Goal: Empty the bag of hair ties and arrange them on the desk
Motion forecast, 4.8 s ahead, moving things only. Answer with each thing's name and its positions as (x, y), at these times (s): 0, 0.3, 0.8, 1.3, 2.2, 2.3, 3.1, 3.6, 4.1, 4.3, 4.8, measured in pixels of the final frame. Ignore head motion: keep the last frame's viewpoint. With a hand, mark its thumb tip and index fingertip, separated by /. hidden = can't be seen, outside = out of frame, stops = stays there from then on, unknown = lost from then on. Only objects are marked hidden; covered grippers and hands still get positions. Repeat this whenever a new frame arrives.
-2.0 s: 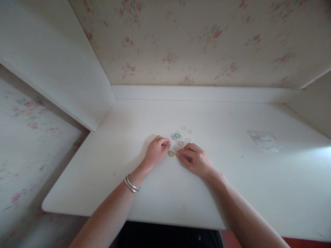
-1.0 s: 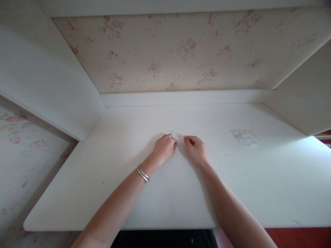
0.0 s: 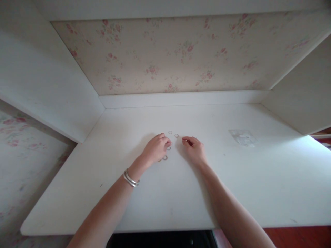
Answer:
yellow hair tie: (170, 143) (165, 156) (165, 158) (158, 158) stops
pink hair tie: (176, 136) (176, 136) (176, 136) (176, 136) (178, 143) (178, 143) (171, 149) (169, 153) (163, 157) stops
left hand: (170, 144)/(171, 147) (164, 156)/(166, 158) (165, 157)/(167, 160) (152, 146)/(153, 146) (150, 144)/(152, 146) (150, 145)/(151, 146) (150, 144)/(151, 145) (150, 144)/(151, 145) (150, 145)/(151, 145) (150, 145)/(152, 145) (165, 141)/(166, 141)
right hand: (185, 140)/(182, 139) (185, 140)/(182, 139) (185, 140)/(182, 139) (180, 144)/(177, 140) (179, 144)/(178, 146) (179, 145)/(178, 146) (173, 151)/(172, 151) (171, 153)/(170, 155) (166, 157)/(163, 159) (166, 157)/(163, 159) (180, 139)/(179, 142)

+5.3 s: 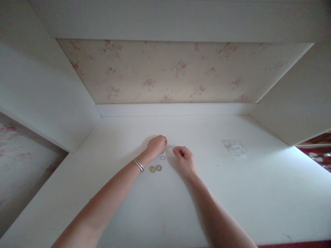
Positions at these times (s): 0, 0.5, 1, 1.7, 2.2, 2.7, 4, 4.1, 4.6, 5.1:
yellow hair tie: (165, 143) (157, 156) (159, 168) (154, 169) (150, 169) hidden hidden hidden hidden hidden
blue hair tie: hidden hidden hidden hidden hidden hidden (163, 155) (164, 158) (164, 169) (165, 167)
left hand: (166, 142)/(166, 144) (157, 156)/(158, 157) (158, 169)/(160, 169) (155, 164)/(158, 166) (145, 155)/(147, 156) (144, 155)/(145, 156) (143, 156)/(146, 156) (143, 156)/(146, 156) (146, 157)/(148, 158) (159, 150)/(161, 149)
right hand: (175, 149)/(173, 151) (175, 149)/(173, 150) (174, 149)/(173, 150) (174, 150)/(172, 152) (171, 152)/(170, 154) (167, 155)/(167, 157) (165, 156)/(164, 156) (167, 160)/(165, 160) (168, 171)/(165, 171) (174, 159)/(171, 161)

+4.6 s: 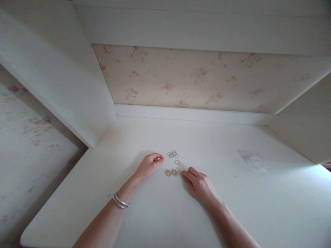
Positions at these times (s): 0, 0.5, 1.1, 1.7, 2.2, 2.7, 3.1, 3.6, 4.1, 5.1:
blue hair tie: hidden hidden (175, 156) (178, 161) (184, 172) (182, 171) hidden hidden hidden hidden
blue hair tie: hidden hidden hidden hidden hidden hidden hidden (169, 154) (171, 152) (181, 172)
left hand: (164, 159)/(165, 160) (176, 154)/(177, 153) (176, 156)/(177, 156) (179, 159)/(180, 160) (185, 172)/(183, 177) (175, 160)/(176, 161) (159, 156)/(159, 157) (158, 156)/(160, 156) (158, 156)/(160, 156) (160, 157)/(161, 158)
right hand: (185, 176)/(181, 176) (192, 165)/(188, 167) (193, 165)/(188, 167) (193, 165)/(188, 166) (193, 165)/(188, 166) (193, 165)/(188, 167) (191, 165)/(187, 167) (171, 154)/(170, 156) (175, 154)/(172, 155) (189, 175)/(183, 173)

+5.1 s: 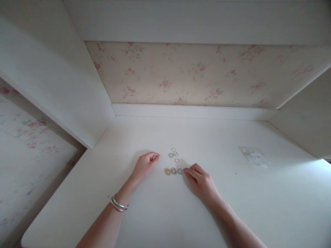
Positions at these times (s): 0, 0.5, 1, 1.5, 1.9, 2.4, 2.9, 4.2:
blue hair tie: hidden (173, 156) (174, 160) (182, 170) (182, 170) hidden hidden hidden
pink hair tie: (177, 161) (177, 161) (177, 161) (177, 161) (177, 161) (179, 161) (184, 167) (181, 170)
left hand: (159, 157)/(160, 157) (172, 158)/(173, 158) (174, 160)/(176, 161) (183, 172)/(183, 174) (171, 159)/(172, 161) (167, 160)/(169, 161) (167, 160)/(168, 162) (168, 161)/(171, 158)
right hand: (189, 173)/(183, 172) (191, 167)/(186, 167) (192, 167)/(187, 167) (192, 166)/(187, 166) (192, 167)/(187, 167) (185, 166)/(180, 163) (189, 168)/(186, 169) (186, 173)/(181, 174)

